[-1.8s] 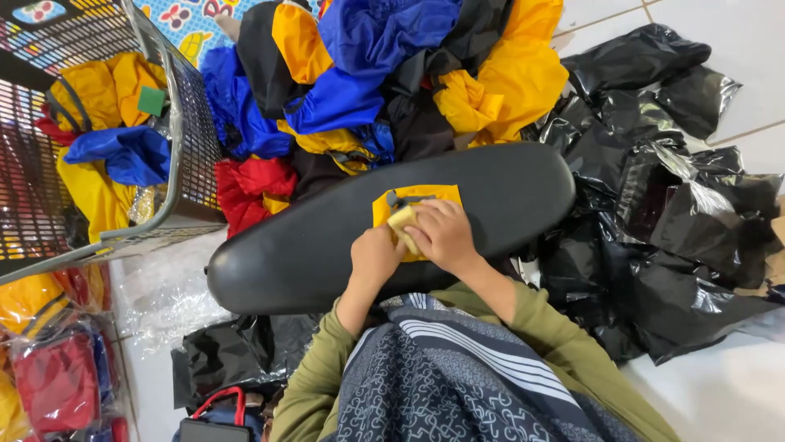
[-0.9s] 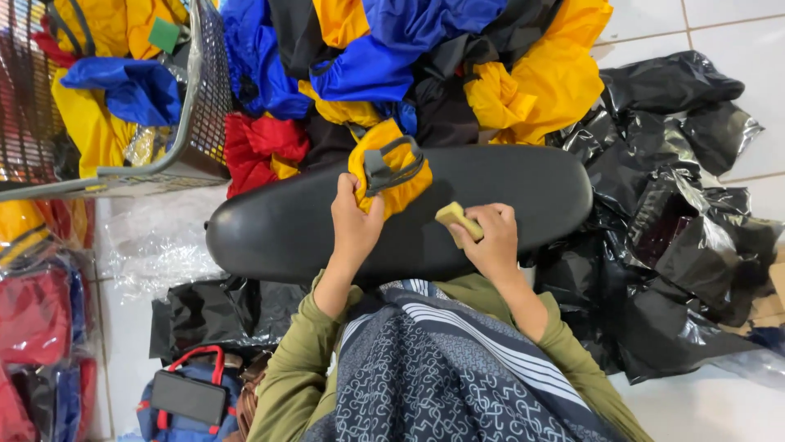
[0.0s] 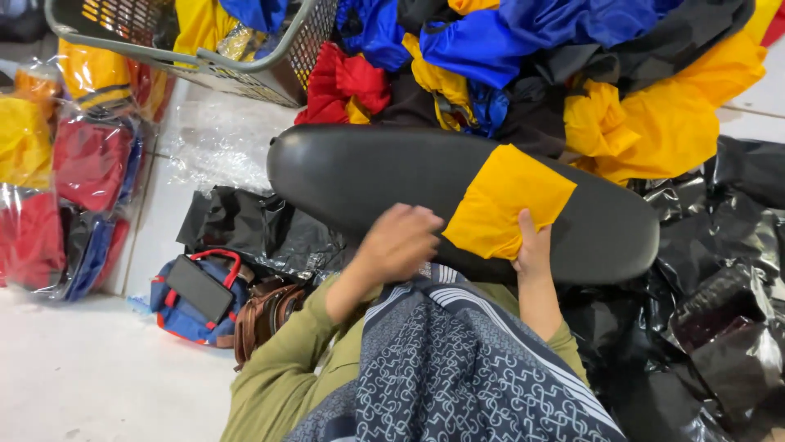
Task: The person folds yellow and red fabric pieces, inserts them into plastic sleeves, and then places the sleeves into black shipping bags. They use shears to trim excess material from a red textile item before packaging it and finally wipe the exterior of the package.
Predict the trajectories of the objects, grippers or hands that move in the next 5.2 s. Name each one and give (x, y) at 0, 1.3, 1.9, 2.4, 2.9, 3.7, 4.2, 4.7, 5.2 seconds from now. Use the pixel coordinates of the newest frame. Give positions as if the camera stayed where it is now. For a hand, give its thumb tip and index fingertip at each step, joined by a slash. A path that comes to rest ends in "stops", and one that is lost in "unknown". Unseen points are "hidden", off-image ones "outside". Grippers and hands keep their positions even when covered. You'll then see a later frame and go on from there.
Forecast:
folded yellow fabric cover: (509, 201) (496, 207) (505, 201) (503, 202) (506, 206) (503, 204) (505, 203) (512, 205) (517, 219)
clear plastic sleeve: hidden hidden (214, 139) (311, 109) (420, 177) (339, 83) (324, 81) (395, 168) (394, 171)
left hand: (435, 249)/(438, 241) (226, 146)/(191, 136) (209, 147)/(205, 147) (391, 157)/(380, 161) (447, 284)/(445, 275) (354, 90)/(345, 87) (338, 153)/(356, 164) (431, 240)/(441, 216) (436, 217)/(441, 210)
right hand: (523, 206)/(534, 188) (517, 206)/(525, 184) (524, 207)/(522, 187) (523, 203)/(529, 182) (522, 207)/(527, 188) (523, 205)/(532, 184) (524, 206)/(532, 183) (537, 207)/(533, 186) (546, 214)/(543, 189)

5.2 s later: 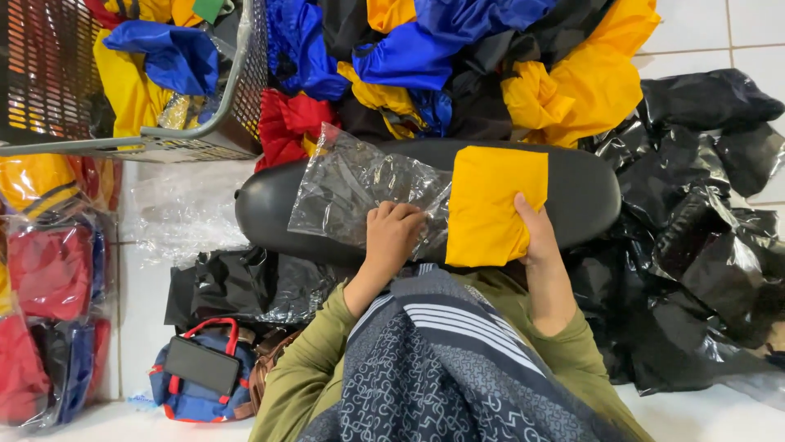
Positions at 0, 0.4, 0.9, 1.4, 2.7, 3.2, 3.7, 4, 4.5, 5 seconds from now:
folded yellow fabric cover: (495, 205) (493, 234) (457, 248) (441, 262) (405, 214) (354, 166) (355, 164) (355, 160) (379, 191) (356, 165)
clear plastic sleeve: (368, 194) (374, 192) (365, 184) (383, 181) (372, 187) (371, 181) (373, 187) (373, 183) (381, 195) (370, 192)
left hand: (421, 225)/(423, 217) (424, 218)/(430, 215) (438, 223)/(434, 195) (446, 228)/(458, 206) (445, 234)/(454, 217) (445, 234)/(453, 218) (348, 223)/(370, 206) (373, 228)/(376, 223) (348, 156)/(350, 162) (348, 216)/(352, 221)
right hand: (521, 193)/(510, 172) (504, 214)/(493, 202) (457, 233)/(448, 212) (444, 240)/(440, 222) (433, 264)/(431, 262) (417, 248)/(411, 242) (452, 244)/(443, 233) (447, 190)/(432, 166) (424, 204)/(421, 164) (414, 205)/(432, 155)

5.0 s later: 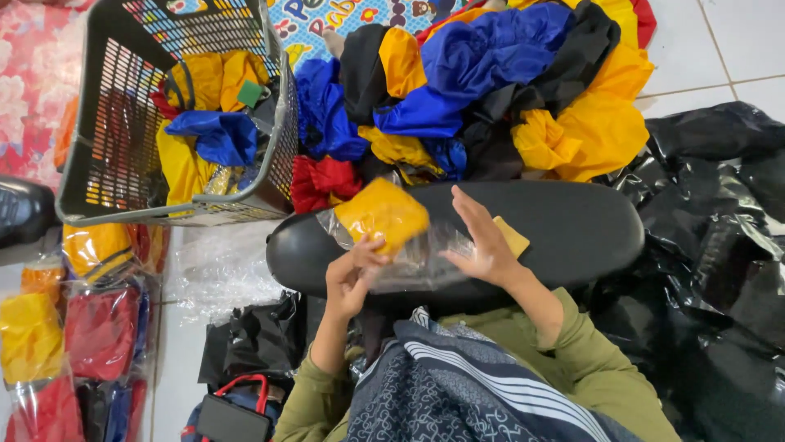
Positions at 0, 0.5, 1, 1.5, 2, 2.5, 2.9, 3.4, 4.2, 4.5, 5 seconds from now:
folded yellow fabric cover: (381, 216) (391, 239) (422, 257) (419, 252) (421, 247) (407, 233) (396, 235) (408, 252) (419, 250) (417, 250) (461, 270)
clear plastic sleeve: (395, 239) (391, 258) (420, 262) (413, 252) (416, 248) (401, 238) (395, 241) (400, 253) (410, 249) (410, 250) (454, 267)
black shipping bag: hidden hidden hidden hidden hidden hidden (264, 332) (264, 332) (306, 327) (269, 262) (351, 264)
left hand: (376, 263)/(380, 268) (375, 305)/(380, 298) (389, 293)/(397, 294) (436, 312)/(417, 298) (437, 263)/(430, 234) (428, 256)/(416, 228) (423, 256)/(407, 230) (318, 314)/(283, 312) (281, 298)/(271, 303) (236, 273)/(228, 272) (275, 280)/(285, 242)
right hand: (437, 250)/(450, 202) (440, 289)/(426, 275) (462, 279)/(455, 278) (449, 253)/(451, 256) (454, 236)/(447, 251) (406, 265)/(397, 230) (412, 247)/(399, 223) (404, 227)/(401, 220) (417, 222)/(419, 223) (420, 223)/(422, 225) (459, 262)/(473, 252)

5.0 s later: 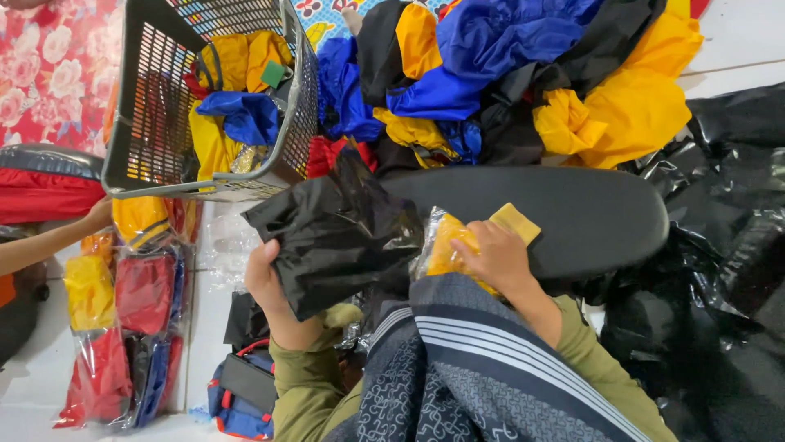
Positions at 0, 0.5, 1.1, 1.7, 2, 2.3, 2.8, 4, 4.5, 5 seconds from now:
folded yellow fabric cover: (456, 250) (501, 246) (519, 237) (506, 227) (485, 266) (475, 259) (481, 280) (463, 247) (449, 241) hidden
clear plastic sleeve: (449, 247) (495, 241) (514, 230) (501, 217) (485, 265) (474, 256) (481, 280) (463, 247) (449, 241) hidden
black shipping bag: (331, 236) (338, 216) (340, 220) (391, 227) (392, 228) (382, 231) (394, 229) (407, 193) (414, 191) (406, 192)
left hand: (274, 250)/(286, 215) (293, 238)/(255, 219) (371, 210)/(376, 194) (444, 236)/(453, 214) (456, 248)/(464, 228) (446, 241)/(451, 219) (458, 253)/(469, 233) (447, 290)/(447, 281) (428, 268)/(430, 267) (427, 270)/(427, 274)
right hand: (454, 242)/(471, 233) (509, 231)/(528, 229) (534, 229)/(550, 228) (515, 221)/(532, 201) (478, 242)/(482, 227) (474, 246)/(474, 228) (476, 258)/(471, 251) (467, 275)/(459, 247) (455, 276)/(447, 248) (434, 234)/(432, 240)

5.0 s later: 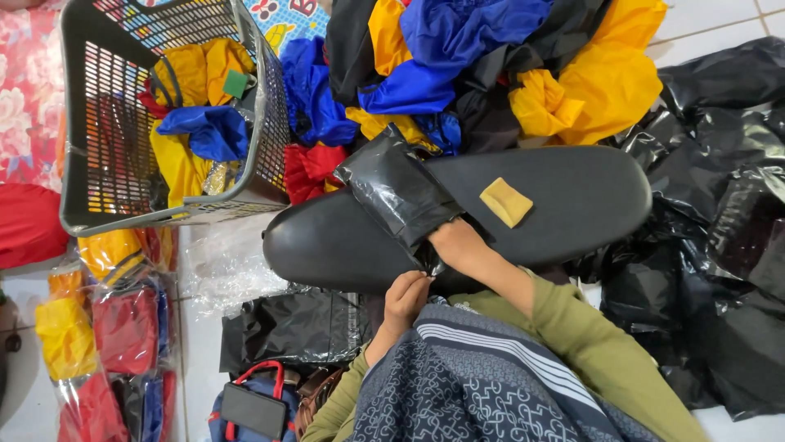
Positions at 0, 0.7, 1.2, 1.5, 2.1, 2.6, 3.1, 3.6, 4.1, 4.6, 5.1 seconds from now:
black shipping bag: (399, 196) (420, 220) (428, 227) (436, 234) (442, 229) (449, 218) (449, 213) (446, 213) (443, 246) (447, 223) (446, 218)
left hand: (430, 274)/(430, 279) (400, 309)/(392, 299) (409, 273)/(426, 259) (417, 282)/(428, 269) (454, 254)/(429, 234) (455, 235)/(442, 199) (451, 233)/(438, 198) (430, 225)/(415, 194) (390, 227)/(363, 207) (394, 228)/(386, 208) (419, 240)/(399, 201)
right hand: (430, 235)/(430, 240) (483, 252)/(473, 237) (468, 251)/(454, 246) (474, 260)/(470, 262) (473, 246)/(470, 241) (449, 245)/(455, 222) (437, 246)/(435, 201) (438, 237)/(432, 202) (424, 230)/(426, 204) (436, 264)/(446, 266) (451, 248)/(423, 215)

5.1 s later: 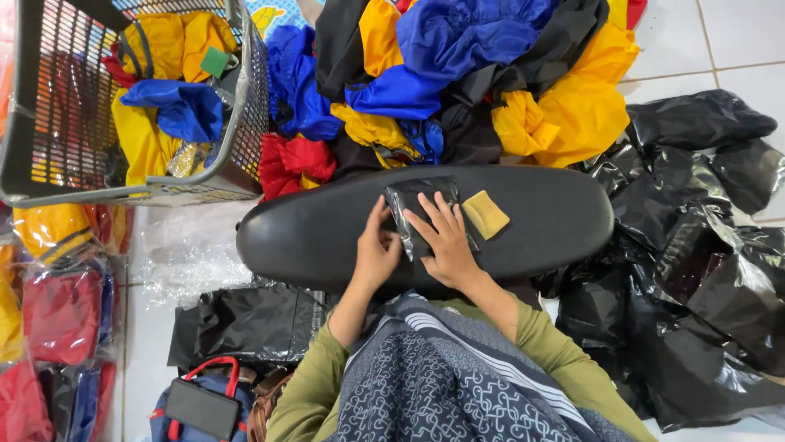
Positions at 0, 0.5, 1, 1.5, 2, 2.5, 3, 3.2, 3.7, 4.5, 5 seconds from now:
yellow sponge: (486, 214) (486, 214) (486, 214) (486, 214) (486, 214) (486, 214) (486, 214) (486, 214) (486, 214) (486, 214) (596, 208)
black shipping bag: (424, 219) (414, 221) (412, 208) (405, 209) (418, 214) (416, 210) (418, 236) (425, 245) (707, 241) hidden hidden
red fabric cover: (294, 163) (294, 163) (294, 163) (294, 163) (303, 133) (322, 140) (332, 142) (334, 144) (379, 103) (391, 197) (411, 205)
left hand: (395, 238)/(379, 198) (410, 215)/(399, 185) (429, 214)/(421, 182) (343, 150)/(305, 115) (284, 109)/(285, 112) (368, 140)/(358, 125) (309, 138)/(298, 122) (318, 134)/(321, 107) (322, 116)/(329, 98) (404, 243)/(407, 229) (427, 247)/(442, 234)
right hand: (426, 249)/(403, 213) (402, 230)/(399, 192) (401, 223)/(398, 187) (398, 217)/(397, 180) (401, 222)/(413, 175) (400, 217)/(413, 180) (402, 240)/(419, 196) (408, 247)/(432, 224) (684, 234)/(735, 256) (463, 234)/(465, 197) (532, 237)/(595, 186)

